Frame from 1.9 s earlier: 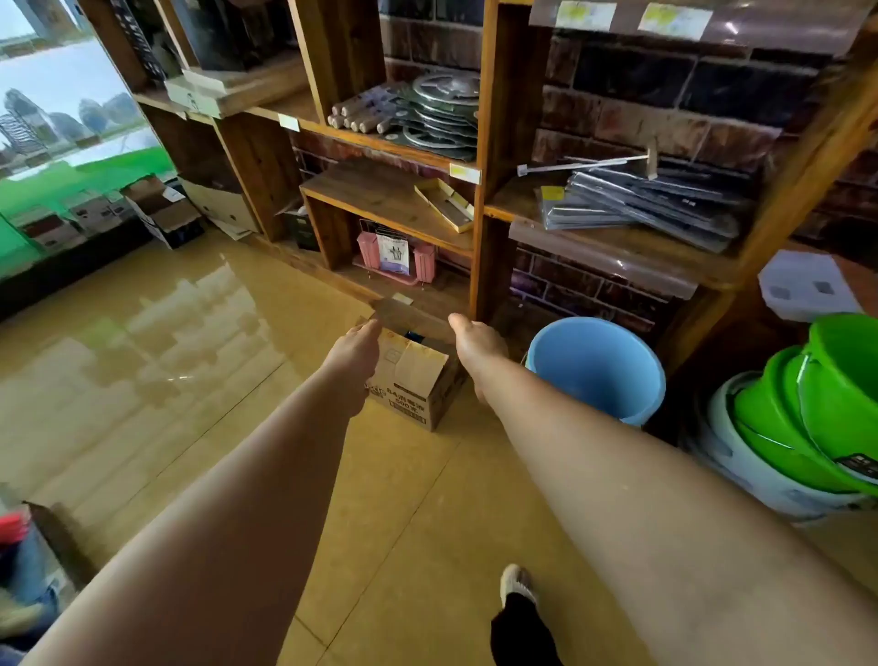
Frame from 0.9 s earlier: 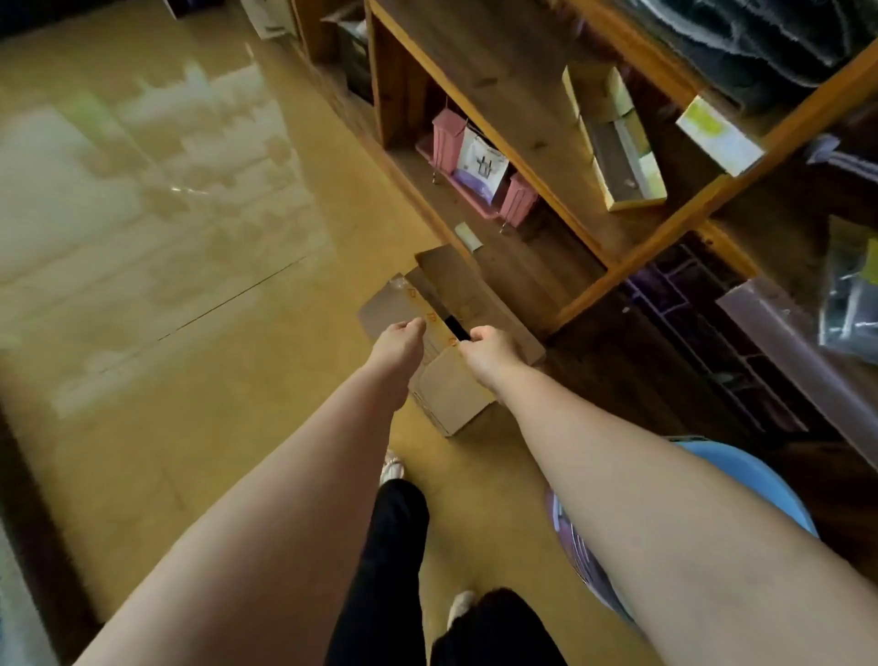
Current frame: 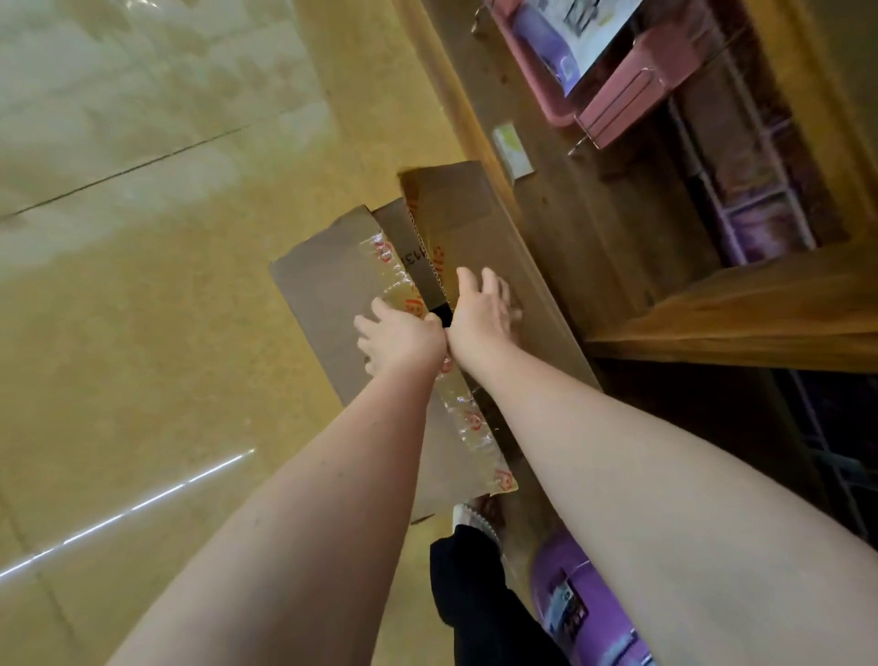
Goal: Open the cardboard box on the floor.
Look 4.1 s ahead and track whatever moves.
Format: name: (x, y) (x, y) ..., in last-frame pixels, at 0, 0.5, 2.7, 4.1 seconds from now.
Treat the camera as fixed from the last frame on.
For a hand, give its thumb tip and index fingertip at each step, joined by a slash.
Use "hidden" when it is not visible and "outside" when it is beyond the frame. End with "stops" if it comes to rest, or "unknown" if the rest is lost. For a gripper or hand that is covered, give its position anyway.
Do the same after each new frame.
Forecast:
left hand: (423, 313)/(372, 302) (434, 329)/(356, 318) unknown
right hand: (456, 313)/(463, 265) (463, 314)/(483, 256) unknown

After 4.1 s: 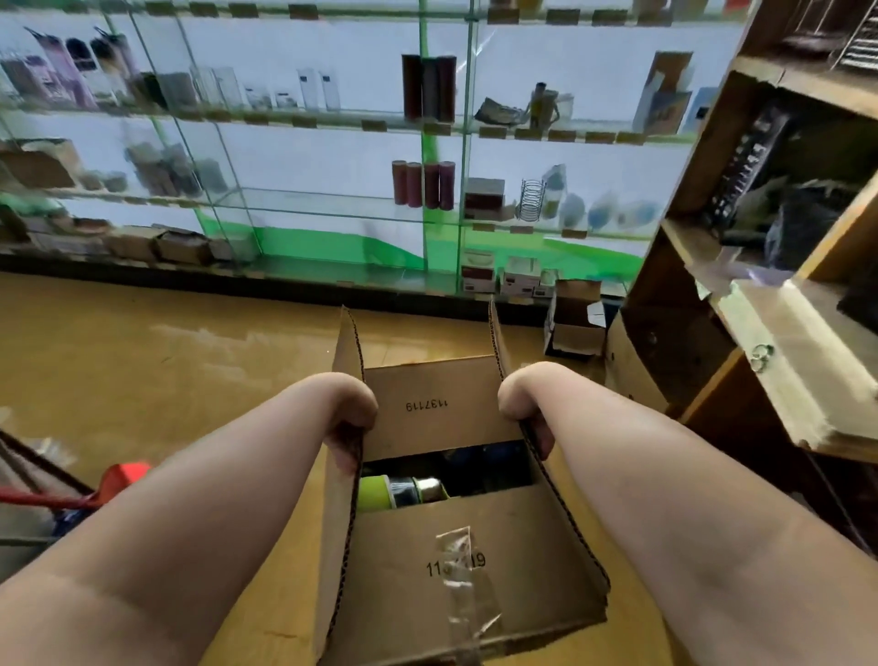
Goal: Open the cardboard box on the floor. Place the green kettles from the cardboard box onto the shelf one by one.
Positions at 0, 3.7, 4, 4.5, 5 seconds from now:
brown cardboard box: (446, 481) (241, 293) (243, 300) stops
left hand: (359, 427)/(354, 449) (219, 301)/(219, 309) (224, 304)/(216, 311) (222, 298)/(208, 298) (210, 299)/(198, 296)
right hand: (527, 409)/(515, 405) (243, 274)/(242, 280) (236, 282)/(239, 287) (231, 292)/(232, 293) (215, 296)/(209, 300)

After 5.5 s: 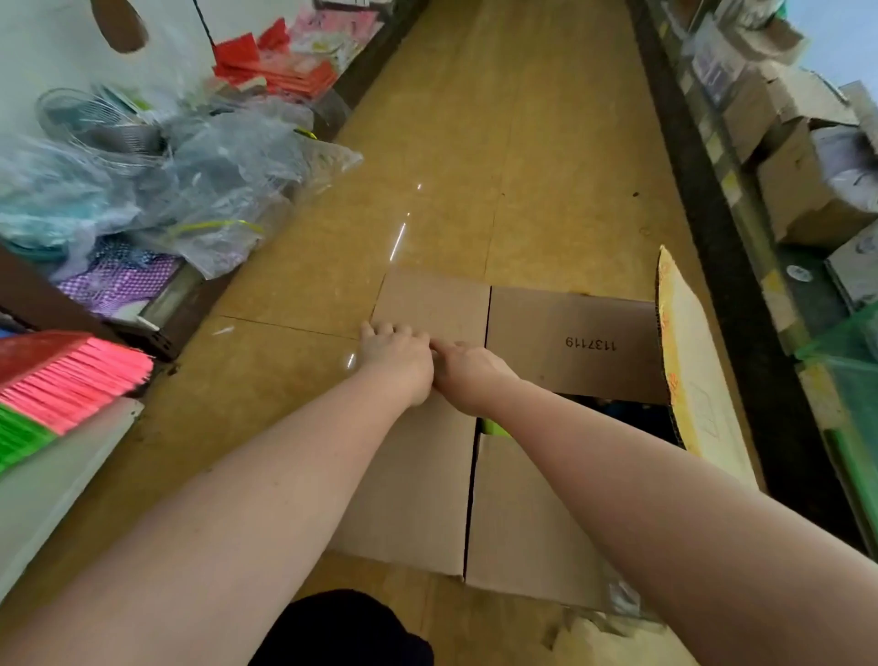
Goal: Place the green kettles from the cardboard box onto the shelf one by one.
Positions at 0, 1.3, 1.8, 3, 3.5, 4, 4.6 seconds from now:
brown cardboard box: (562, 439) (625, 450) (597, 440) (587, 446) stops
left hand: (415, 363)/(417, 333) (731, 379)/(710, 352) (781, 440)/(765, 398) (560, 399)/(560, 363) (560, 392)/(584, 348) (563, 386)/(589, 339) (562, 385)/(578, 349)
right hand: (428, 365)/(424, 346) (721, 353)/(712, 344) (779, 412)/(771, 394) (598, 397)/(585, 366) (611, 401)/(599, 351) (628, 399)/(612, 363) (604, 379)/(597, 360)

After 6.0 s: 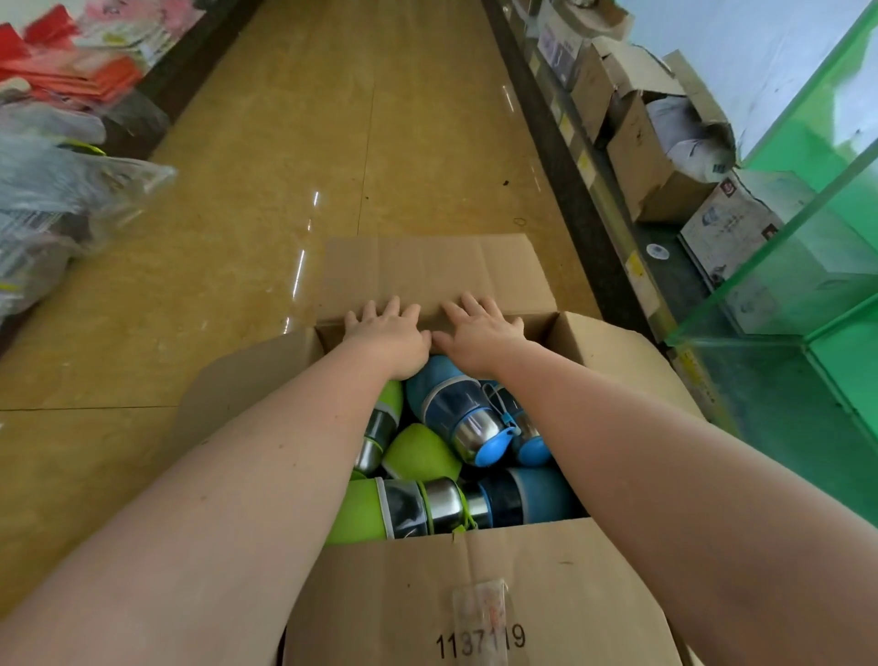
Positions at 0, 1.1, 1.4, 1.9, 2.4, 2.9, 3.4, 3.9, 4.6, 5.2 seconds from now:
brown cardboard box: (453, 474) (447, 428) (447, 418) (443, 431) (435, 446) (440, 466) (435, 476) (439, 479) (449, 498) (449, 498)
left hand: (424, 324)/(414, 299) (434, 508)/(427, 495) (428, 521)/(419, 506) (442, 508)/(425, 516) outside outside outside outside (405, 598)/(397, 530) (396, 570)/(383, 473)
right hand: (433, 327)/(443, 299) (458, 493)/(466, 499) (448, 503)/(468, 513) (463, 502)/(473, 506) outside outside outside outside (509, 574)/(491, 586) (455, 486)/(462, 496)

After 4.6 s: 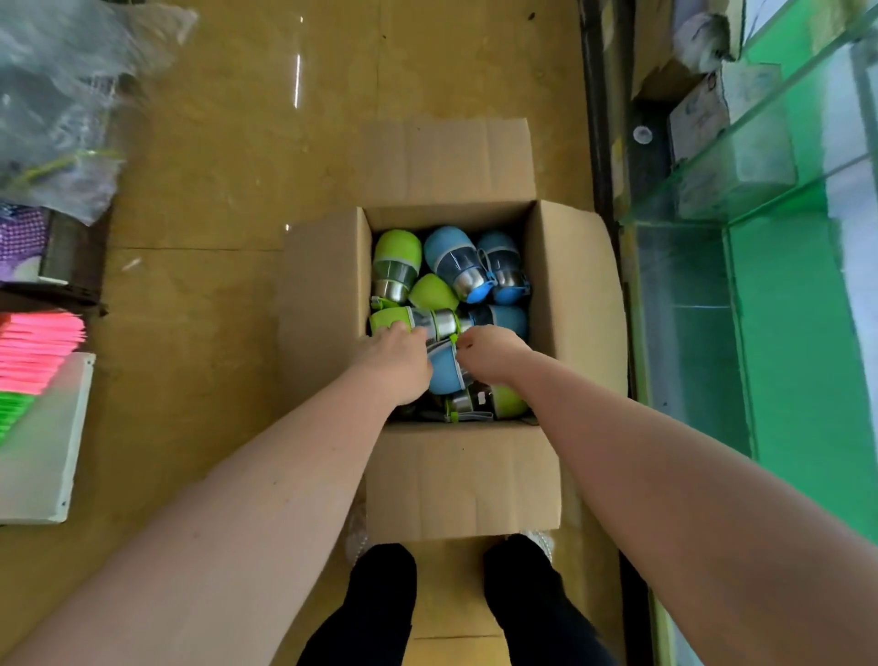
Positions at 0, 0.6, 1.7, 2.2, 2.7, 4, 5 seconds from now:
green kettle with steel lid: (412, 325) (417, 330) (436, 286) (484, 140) hidden hidden hidden
left hand: (427, 350)/(423, 329) (419, 354)/(411, 304) (454, 325)/(418, 266) (507, 207)/(444, 124) unknown
right hand: (470, 347)/(463, 354) (453, 314)/(458, 320) (435, 269)/(447, 275) (458, 102)/(494, 89) unknown

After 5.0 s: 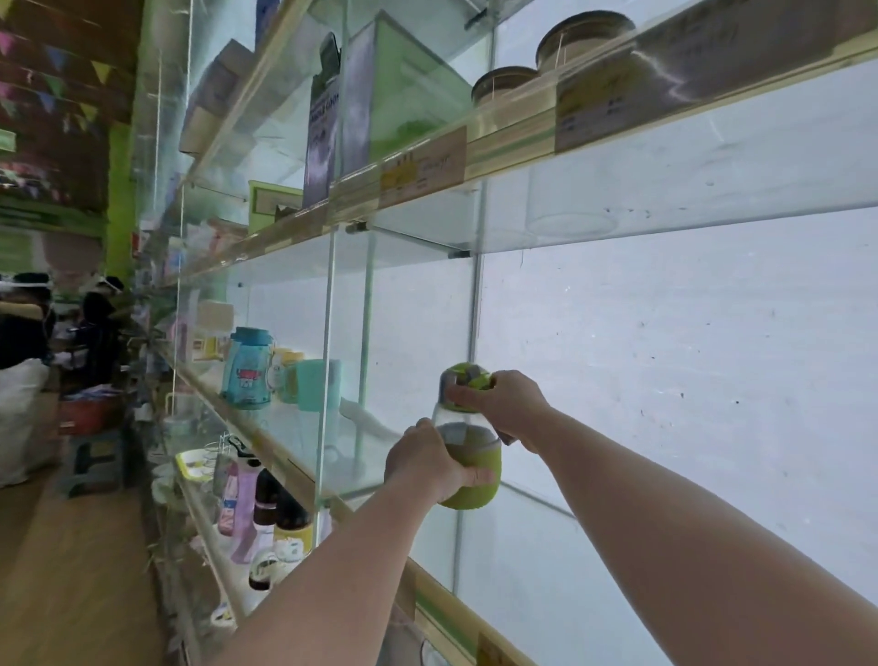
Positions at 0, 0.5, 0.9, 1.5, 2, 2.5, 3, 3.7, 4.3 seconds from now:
left hand: (493, 472)/(437, 433) (497, 463)/(437, 421) (494, 461)/(432, 407) (379, 433)/(344, 381) outside unknown
right hand: (444, 389)/(476, 410) (462, 388)/(493, 409) (454, 377)/(488, 385) (384, 361)/(408, 353) outside unknown

